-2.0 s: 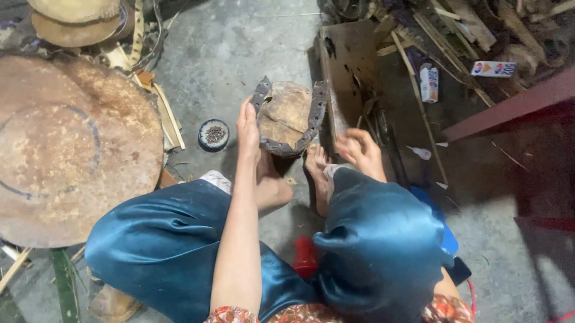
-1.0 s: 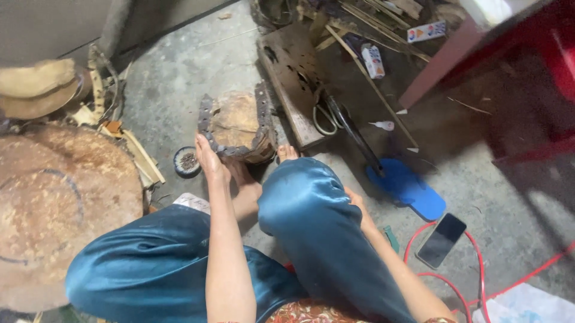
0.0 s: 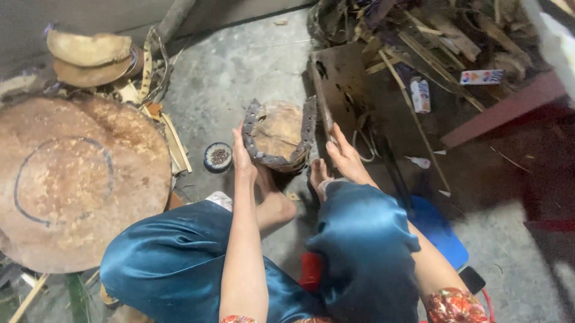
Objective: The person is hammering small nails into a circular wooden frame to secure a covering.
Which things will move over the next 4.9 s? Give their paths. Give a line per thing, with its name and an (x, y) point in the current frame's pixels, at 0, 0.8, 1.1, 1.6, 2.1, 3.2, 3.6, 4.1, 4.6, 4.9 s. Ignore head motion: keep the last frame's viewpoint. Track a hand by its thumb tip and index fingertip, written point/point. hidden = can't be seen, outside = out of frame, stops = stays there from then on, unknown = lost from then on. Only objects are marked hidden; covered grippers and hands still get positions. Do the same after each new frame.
left hand: (235, 123)/(246, 114) (236, 118)/(243, 107) (238, 117)/(245, 107) (238, 116)/(245, 106) (244, 111)/(232, 95) (306, 102)/(299, 105) (307, 104)/(299, 103) (307, 129)/(309, 122) (308, 136)/(306, 118) (311, 138)/(305, 120)
right hand: (328, 145)/(334, 126) (320, 121)/(324, 105) (312, 126)/(316, 115) (306, 125)/(311, 113) (306, 127)/(311, 113) (310, 128)/(313, 115) stops

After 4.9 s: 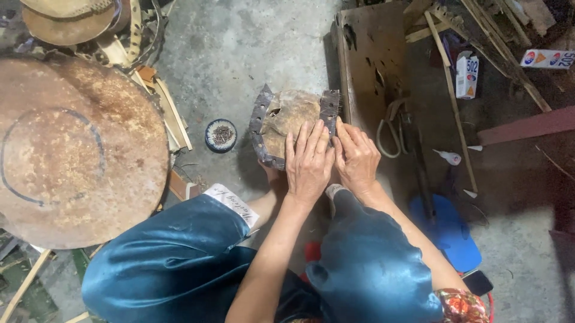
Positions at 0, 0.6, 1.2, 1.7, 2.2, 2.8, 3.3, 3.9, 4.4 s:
claw hammer with black handle: (415, 148) (411, 147) (412, 141) (376, 150) (360, 148) (361, 151) (364, 158) (359, 154) (365, 160)
right hand: (334, 137)/(336, 120) (401, 147)/(422, 132) (411, 136)/(417, 131) (362, 149)/(361, 134) (349, 151)/(350, 133) (349, 151)/(353, 138) (345, 157)/(350, 143) (343, 152)/(350, 145) (349, 160)/(354, 140)

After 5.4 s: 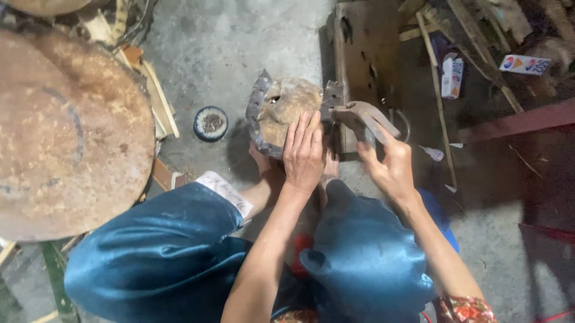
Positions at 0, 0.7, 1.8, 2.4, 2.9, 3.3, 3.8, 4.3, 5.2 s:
claw hammer with black handle: (372, 145) (360, 147) (390, 151) (371, 144) (391, 145) (386, 142) (395, 145) (384, 138) (377, 133)
right hand: (357, 143)/(361, 132) (346, 145)/(349, 126) (390, 145)/(380, 151) (371, 137)/(363, 144) (391, 139)/(379, 141) (385, 138)/(372, 140) (397, 138)/(382, 132) (384, 133)/(371, 134) (361, 132)/(357, 134)

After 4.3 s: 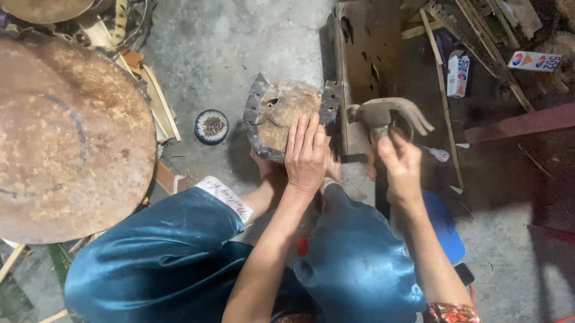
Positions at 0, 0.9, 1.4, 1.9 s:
claw hammer with black handle: (382, 142) (373, 137) (376, 147) (353, 145)
right hand: (381, 137)/(369, 137) (356, 137)/(354, 139) (355, 143)/(359, 127) (344, 141)/(348, 134)

